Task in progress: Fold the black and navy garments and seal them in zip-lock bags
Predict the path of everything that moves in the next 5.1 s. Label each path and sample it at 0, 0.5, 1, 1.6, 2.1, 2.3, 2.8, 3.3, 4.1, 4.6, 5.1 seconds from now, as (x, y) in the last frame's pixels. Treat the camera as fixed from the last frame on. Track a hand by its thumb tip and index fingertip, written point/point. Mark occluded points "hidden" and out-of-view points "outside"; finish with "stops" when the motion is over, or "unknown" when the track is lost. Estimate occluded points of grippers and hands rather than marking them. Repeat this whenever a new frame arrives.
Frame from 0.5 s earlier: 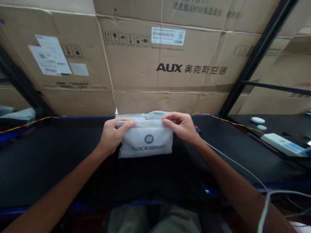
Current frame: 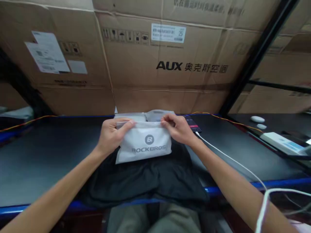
filled frosted ROCKBROS zip-lock bag: (146, 141) (155, 134) (156, 116) (163, 113) stops
black shorts: (147, 175) (147, 175) (147, 175) (147, 175) (152, 156) (151, 158) (154, 148) (152, 144) (150, 145) (147, 145) (145, 145)
left hand: (136, 122)/(136, 124) (148, 135)/(148, 131) (148, 118)/(147, 115) (148, 115)/(144, 116) (138, 132)/(137, 133) (134, 132)/(134, 132) (140, 177)/(137, 165) (137, 180)/(138, 178) (135, 150)/(131, 145) (115, 149)/(109, 144) (119, 134)/(118, 132)
right hand: (162, 122)/(162, 125) (163, 119)/(166, 114) (182, 102)/(181, 101) (172, 132)/(169, 131) (171, 133)/(168, 128) (177, 132)/(170, 128) (174, 176)/(171, 163) (166, 191)/(159, 175) (179, 144)/(175, 141) (178, 144)/(171, 138) (177, 144)/(171, 140)

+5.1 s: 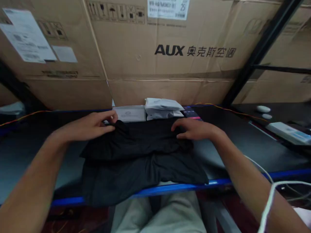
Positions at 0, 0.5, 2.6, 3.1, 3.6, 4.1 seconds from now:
black shorts: (143, 139) (148, 140) (143, 136) (147, 136) (146, 132) (154, 135)
left hand: (116, 128)/(115, 125) (141, 130)/(142, 118) unknown
right hand: (178, 137)/(172, 132) (178, 137)/(171, 133) (166, 131)/(167, 129) (167, 137)/(167, 129) (168, 138)/(167, 129) (169, 139)/(167, 129)

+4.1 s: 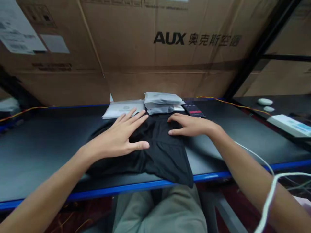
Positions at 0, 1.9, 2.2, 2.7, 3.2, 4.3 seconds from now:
black shorts: (154, 129) (158, 120) (177, 145) (163, 124) (159, 138) (152, 133)
frosted zip-lock bag with barcode sticker: (125, 109) (105, 91) (128, 134) (126, 143) (131, 136) (140, 138)
left hand: (149, 147)/(150, 119) (100, 93)/(100, 94) (134, 121)/(131, 120) (141, 132)/(141, 134) (141, 121)/(142, 120) (158, 133)/(155, 128)
right hand: (169, 133)/(167, 124) (163, 127)/(158, 119) (175, 148)/(161, 141) (164, 128)/(154, 116) (153, 133)/(144, 128) (147, 133)/(144, 124)

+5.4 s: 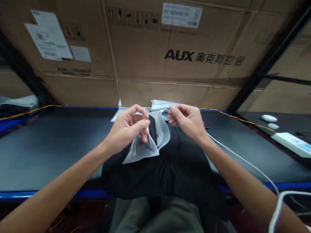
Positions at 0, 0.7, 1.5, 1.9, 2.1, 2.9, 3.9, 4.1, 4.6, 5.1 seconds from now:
frosted zip-lock bag with barcode sticker: (147, 139) (148, 152) (160, 144) (159, 147) (159, 147) (162, 149) (167, 107) stops
black shorts: (164, 170) (164, 170) (164, 170) (164, 170) (164, 170) (164, 170) (164, 170) (166, 165) (159, 167) (161, 159)
left hand: (154, 123)/(149, 121) (160, 112)/(155, 114) (159, 129)/(157, 123) (167, 155)/(162, 133) (166, 158)/(161, 135) (161, 168)/(164, 133) (164, 103)/(159, 98) (155, 133)/(151, 128) (144, 131)/(143, 128) (139, 142)/(140, 142)
right hand: (166, 108)/(167, 118) (161, 123)/(162, 127) (164, 130)/(159, 124) (156, 148)/(156, 132) (155, 150)/(156, 134) (172, 120)/(167, 120) (185, 116)/(183, 118) (176, 149)/(169, 134) (182, 129)/(178, 127) (185, 145)/(180, 141)

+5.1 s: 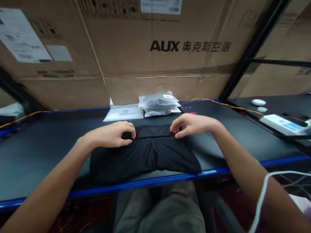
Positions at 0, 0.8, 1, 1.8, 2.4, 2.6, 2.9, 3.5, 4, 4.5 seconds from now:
black shorts: (148, 152) (148, 139) (141, 135) (139, 135) (146, 135) (146, 136) (141, 137) (150, 143) (147, 140) (145, 135)
right hand: (176, 137)/(173, 134) (179, 137)/(173, 137) (172, 125)/(170, 125) (166, 138)/(163, 134) (167, 140)/(164, 134) (167, 142)/(163, 137) (169, 140)/(163, 135) (163, 129)/(161, 123) (158, 127)/(156, 118) (160, 121)/(155, 115)

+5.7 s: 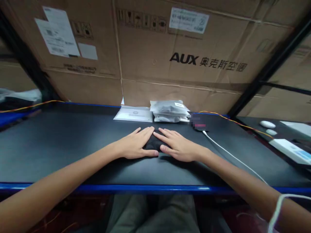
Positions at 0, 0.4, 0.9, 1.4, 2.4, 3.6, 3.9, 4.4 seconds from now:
black shorts: (155, 141) (155, 142) (168, 151) (174, 141) (167, 155) (164, 139) hidden hidden
frosted ROCKBROS zip-lock bag: (135, 114) (135, 114) (127, 133) (132, 148) (146, 151) (161, 125) (152, 130) (152, 138)
left hand: (158, 154)/(155, 130) (146, 121)/(147, 118) (138, 123)/(132, 121) (149, 135)/(142, 137) (158, 136)/(159, 134) (161, 149)/(149, 153) (160, 153)/(150, 159) (172, 153)/(164, 164)
right hand: (159, 148)/(153, 133) (151, 143)/(147, 130) (165, 151)/(158, 132) (170, 137)/(167, 129) (156, 141)/(153, 139) (162, 125)/(164, 116) (157, 141)/(155, 123) (154, 139)/(153, 132)

